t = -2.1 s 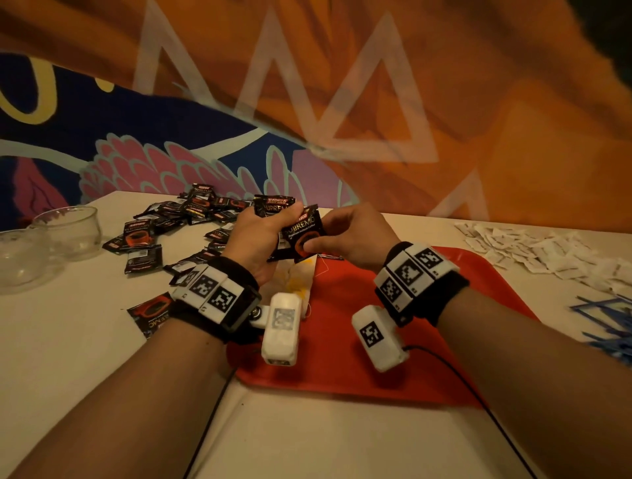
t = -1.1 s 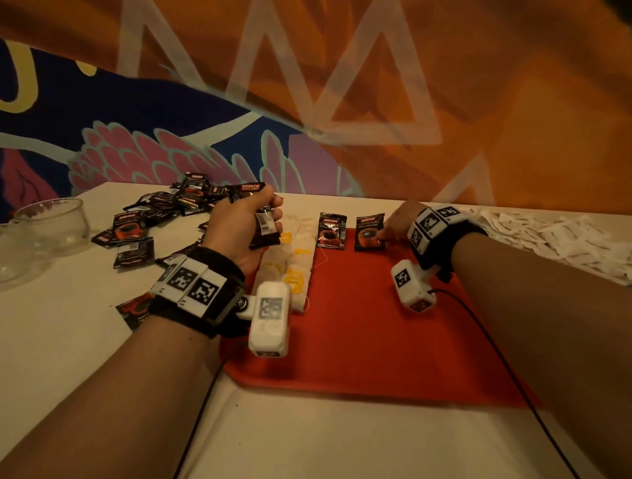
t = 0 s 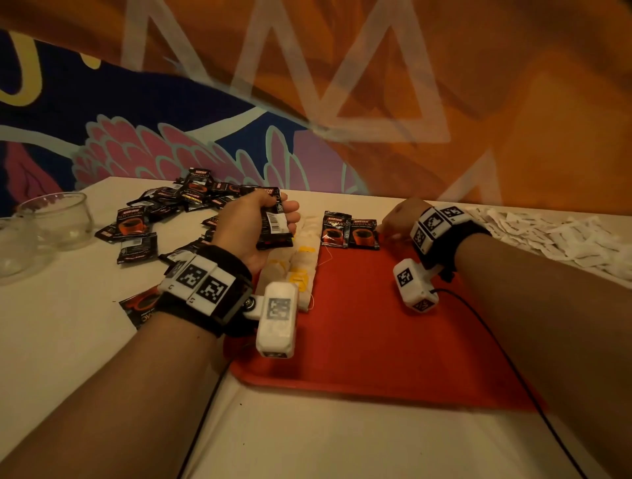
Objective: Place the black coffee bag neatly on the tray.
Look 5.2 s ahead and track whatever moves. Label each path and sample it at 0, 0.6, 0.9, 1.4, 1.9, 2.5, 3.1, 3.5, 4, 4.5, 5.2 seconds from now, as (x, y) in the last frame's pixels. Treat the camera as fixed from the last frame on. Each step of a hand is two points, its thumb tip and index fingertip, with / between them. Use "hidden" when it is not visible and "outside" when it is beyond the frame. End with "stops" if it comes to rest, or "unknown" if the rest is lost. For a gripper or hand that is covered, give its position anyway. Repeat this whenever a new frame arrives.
black coffee sachet: (275, 219) (293, 206) (297, 202) (291, 208) (296, 210) (292, 220) (312, 210) (344, 226) (329, 229) (329, 232) (319, 239)
black coffee sachet: hidden hidden hidden hidden hidden hidden hidden hidden hidden (252, 222) (272, 213)
small bunch of black coffee sachets: (269, 210) (271, 206) (261, 198) (261, 195) (265, 199) (268, 183) (239, 193) (249, 202) (253, 205) (261, 209) (247, 195)
left hand: (276, 201)/(287, 197) (299, 194)/(291, 192) (291, 168)/(294, 192) (292, 174)/(288, 183) (291, 186)/(290, 190) (306, 177)/(290, 168) (256, 165)/(259, 177) (261, 179)/(263, 184) (262, 179)/(265, 184) (262, 191)/(277, 191) (272, 175)/(270, 180)
right hand: (375, 231)/(385, 233) (295, 224)/(304, 212) (296, 211)/(299, 202) (302, 216)/(308, 213) (313, 223)/(316, 221) (310, 224)/(309, 222) (331, 224)/(331, 224) (350, 235)/(360, 237) (339, 237)/(348, 239) (349, 231)/(356, 235) (293, 222)/(296, 213)

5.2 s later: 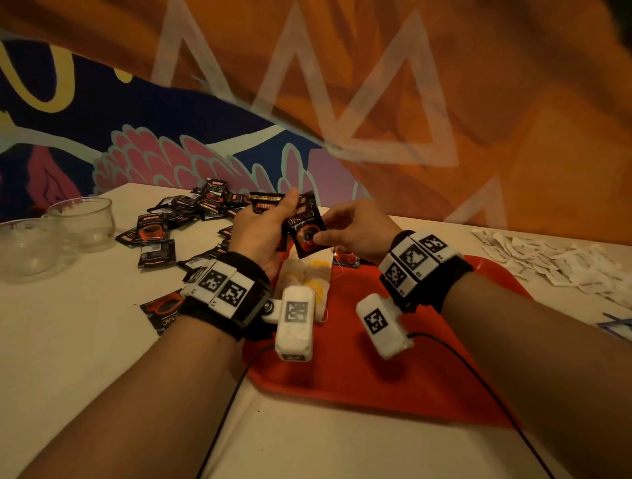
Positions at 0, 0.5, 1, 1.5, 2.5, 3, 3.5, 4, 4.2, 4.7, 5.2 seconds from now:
black coffee sachet: (306, 229) (308, 231) (358, 218) (380, 250) (374, 263) stops
black coffee sachet: hidden hidden (276, 220) (280, 223) (287, 224) (309, 224) (309, 227) (348, 229) (353, 246) (348, 250) (346, 249)
left hand: (295, 192)/(291, 195) (303, 204)/(295, 200) (280, 191)/(282, 198) (288, 199)/(291, 202) (290, 201)/(290, 200) (306, 198)/(308, 198) (300, 201)/(298, 195) (288, 198)/(288, 195) (294, 204)/(295, 200) stops
right hand: (311, 237)/(314, 228) (317, 241)/(315, 232) (363, 232)/(362, 226) (387, 254)/(392, 258) (378, 239)/(389, 242) (313, 240)/(314, 231) (320, 239)/(317, 233) (358, 241)/(364, 239) (363, 254)/(368, 250) (355, 260)/(363, 250) (359, 260)/(364, 252)

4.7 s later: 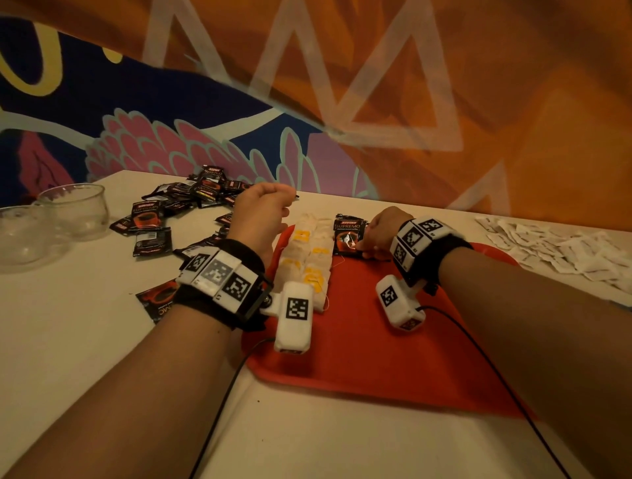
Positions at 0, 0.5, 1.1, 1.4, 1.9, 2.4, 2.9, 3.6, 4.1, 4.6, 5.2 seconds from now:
thick stack of black coffee sachets: hidden hidden hidden hidden (208, 257) (244, 246) (221, 274) (149, 358) (166, 356) (171, 366) (325, 222)
left hand: (291, 192)/(294, 188) (293, 192)/(295, 188) (293, 194)/(295, 188) (268, 187)/(270, 181) (186, 289)/(203, 246) (234, 260)/(264, 222) (207, 273)/(232, 262) (166, 362)/(186, 288) (162, 399)/(193, 317) (180, 375)/(198, 330) (346, 263)/(326, 187)
right hand: (356, 248)/(365, 237) (360, 248)/(366, 239) (355, 238)/(364, 234) (346, 226)/(354, 222) (262, 240)/(266, 228) (281, 247)/(286, 240) (269, 269)/(275, 259) (186, 396)/(181, 363) (192, 382)/(187, 365) (201, 371)/(182, 358) (309, 211)/(296, 207)

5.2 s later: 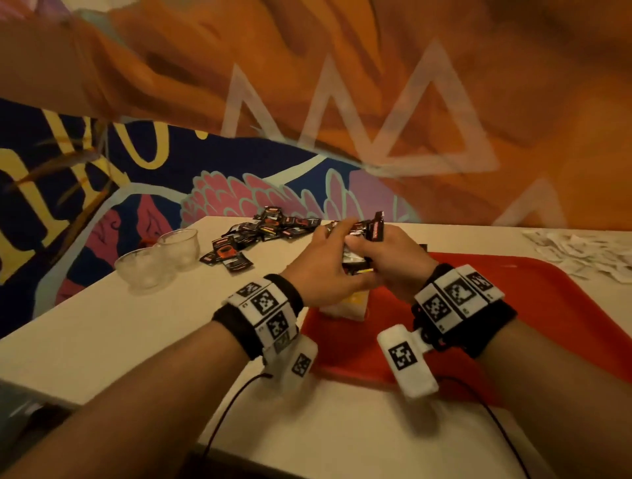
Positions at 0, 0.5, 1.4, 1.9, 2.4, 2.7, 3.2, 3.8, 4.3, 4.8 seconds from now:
thick stack of black coffee sachets: (359, 244) (394, 249) (387, 265) (392, 247) (390, 251) (392, 240) (389, 242) (361, 237) (350, 223) (348, 222)
black coffee sachet: hidden hidden hidden hidden hidden hidden hidden (393, 222) (383, 219) (387, 236)
left hand: (379, 276)/(360, 216) (411, 227)/(427, 234) (404, 243)/(416, 233) (398, 228)/(411, 226) (374, 208)/(414, 225) (395, 220)/(407, 218) (388, 237)/(400, 211) (383, 234)/(385, 223) (373, 221)/(367, 213) (370, 224)/(362, 211)
right hand: (346, 236)/(336, 234) (391, 245)/(392, 231) (377, 294)/(359, 229) (377, 283)/(371, 222) (375, 289)/(367, 226) (375, 280)/(372, 197) (374, 284)/(377, 191) (391, 233)/(407, 235) (374, 246)/(382, 234) (390, 250)/(392, 240)

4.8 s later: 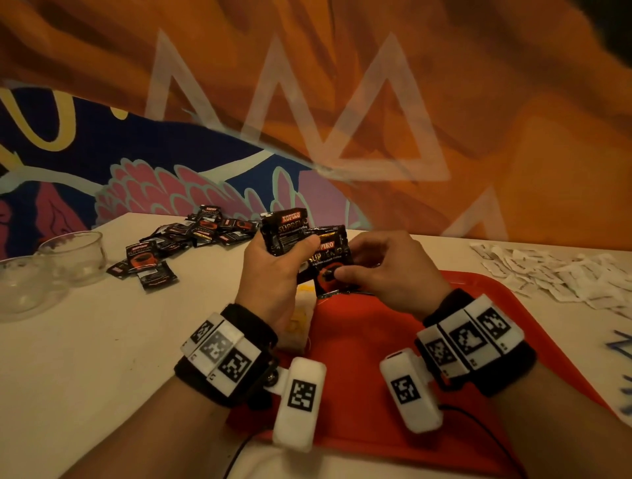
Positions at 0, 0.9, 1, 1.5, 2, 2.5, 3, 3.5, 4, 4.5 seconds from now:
thick stack of black coffee sachets: (286, 235) (280, 250) (282, 249) (283, 252) (277, 249) (275, 241) (275, 236) (275, 235) (264, 246) (266, 247)
black coffee sachet: (329, 260) (367, 274) (364, 275) (360, 285) (358, 297) stops
black coffee sachet: hidden hidden hidden hidden (301, 247) (321, 252) (319, 256) (305, 257) (335, 277) (327, 285)
left hand: (313, 240)/(304, 223) (279, 236)/(293, 233) (280, 236)/(293, 233) (284, 238)/(296, 237) (305, 242)/(303, 232) (306, 219)/(298, 227) (300, 227)/(297, 222) (291, 225)/(286, 216) (272, 228)/(270, 223) (275, 229)/(272, 225)
right hand: (334, 272)/(337, 260) (376, 277)/(382, 276) (370, 276)/(379, 277) (368, 281)/(381, 285) (335, 248)/(343, 249) (329, 262)/(334, 256) (328, 262)/(338, 243) (326, 263)/(323, 259) (349, 281)/(359, 279) (333, 288)/(353, 280)

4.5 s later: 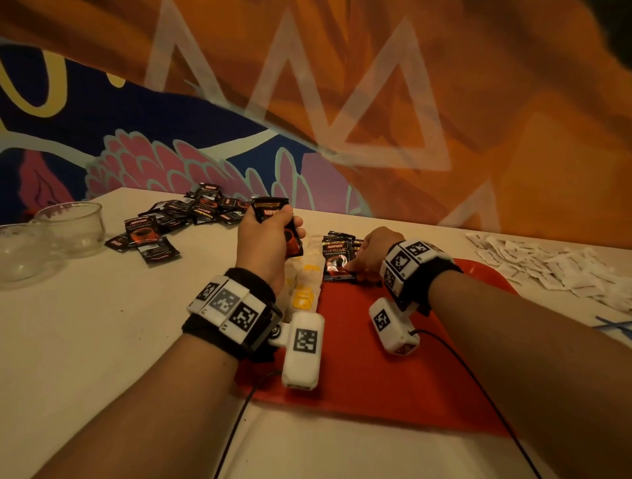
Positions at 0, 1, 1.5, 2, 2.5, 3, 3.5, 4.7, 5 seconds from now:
thick stack of black coffee sachets: (278, 224) (280, 226) (294, 222) (294, 221) (292, 218) (294, 219) (302, 214) (272, 223) (274, 224)
black coffee sachet: (367, 279) (366, 266) (370, 270) (370, 270) (370, 270) hidden hidden hidden hidden
black coffee sachet: hidden hidden (318, 233) (325, 236) (335, 228) (323, 239) (330, 241) (354, 263) (342, 265)
left hand: (287, 206)/(284, 202) (291, 209)/(288, 204) (321, 216)/(317, 211) (326, 217)/(325, 210) (321, 201)/(315, 201) (326, 212)/(322, 213) (324, 219)/(321, 205) (270, 188)/(280, 201) (271, 190)/(284, 204)
right hand: (338, 269)/(356, 262) (362, 284)/(377, 268) (344, 227)/(351, 245) (329, 251)/(338, 245) (342, 242)/(346, 236) (341, 246)/(341, 240) (350, 239)/(341, 232) (360, 277)/(367, 281) (350, 279)/(360, 271)

